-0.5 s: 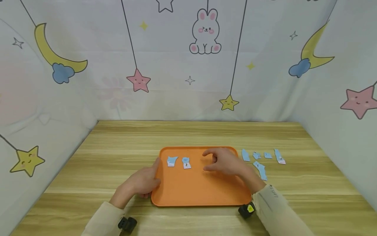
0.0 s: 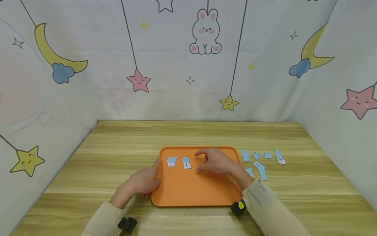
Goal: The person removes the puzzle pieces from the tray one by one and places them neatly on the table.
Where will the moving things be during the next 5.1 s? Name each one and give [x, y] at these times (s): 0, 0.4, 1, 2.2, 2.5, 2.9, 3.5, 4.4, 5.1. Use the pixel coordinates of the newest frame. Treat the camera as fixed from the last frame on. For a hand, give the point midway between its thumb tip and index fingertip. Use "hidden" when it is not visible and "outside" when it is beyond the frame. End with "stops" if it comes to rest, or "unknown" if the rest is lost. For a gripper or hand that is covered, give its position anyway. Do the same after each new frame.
narrow blue and white puzzle piece with a dark mark: [187, 163] [187, 163] [186, 163] [193, 165] [197, 167] [204, 168] [218, 165] [237, 165] [253, 166]
right hand: [192, 162] [187, 163] [185, 163] [192, 165] [196, 166] [204, 166] [217, 165] [235, 165] [251, 165]

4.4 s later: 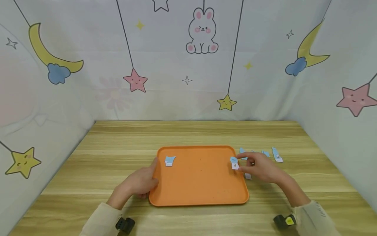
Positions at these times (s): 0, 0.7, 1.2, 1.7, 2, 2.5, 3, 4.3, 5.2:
narrow blue and white puzzle piece with a dark mark: [234, 163] [251, 164] [257, 165] [264, 165] [267, 165] [269, 168] stops
right hand: [232, 163] [249, 163] [255, 164] [260, 164] [264, 164] [266, 166] [258, 159] [216, 161] [196, 163]

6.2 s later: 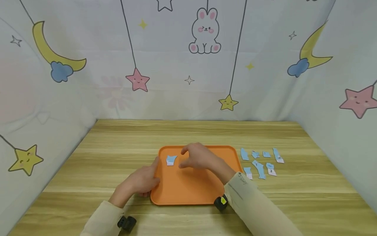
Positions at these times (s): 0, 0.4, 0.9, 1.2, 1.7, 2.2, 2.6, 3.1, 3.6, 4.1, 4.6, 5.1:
wide blue puzzle piece with a white edge: [171, 161] [171, 161] [171, 160] [171, 160] [178, 159] [187, 161] [200, 164] [218, 164] [233, 164] [246, 165] [257, 167] [272, 168]
right hand: [177, 160] [173, 159] [171, 160] [171, 161] [177, 159] [187, 162] [200, 164] [217, 164] [232, 164] [245, 165] [255, 168] [270, 169]

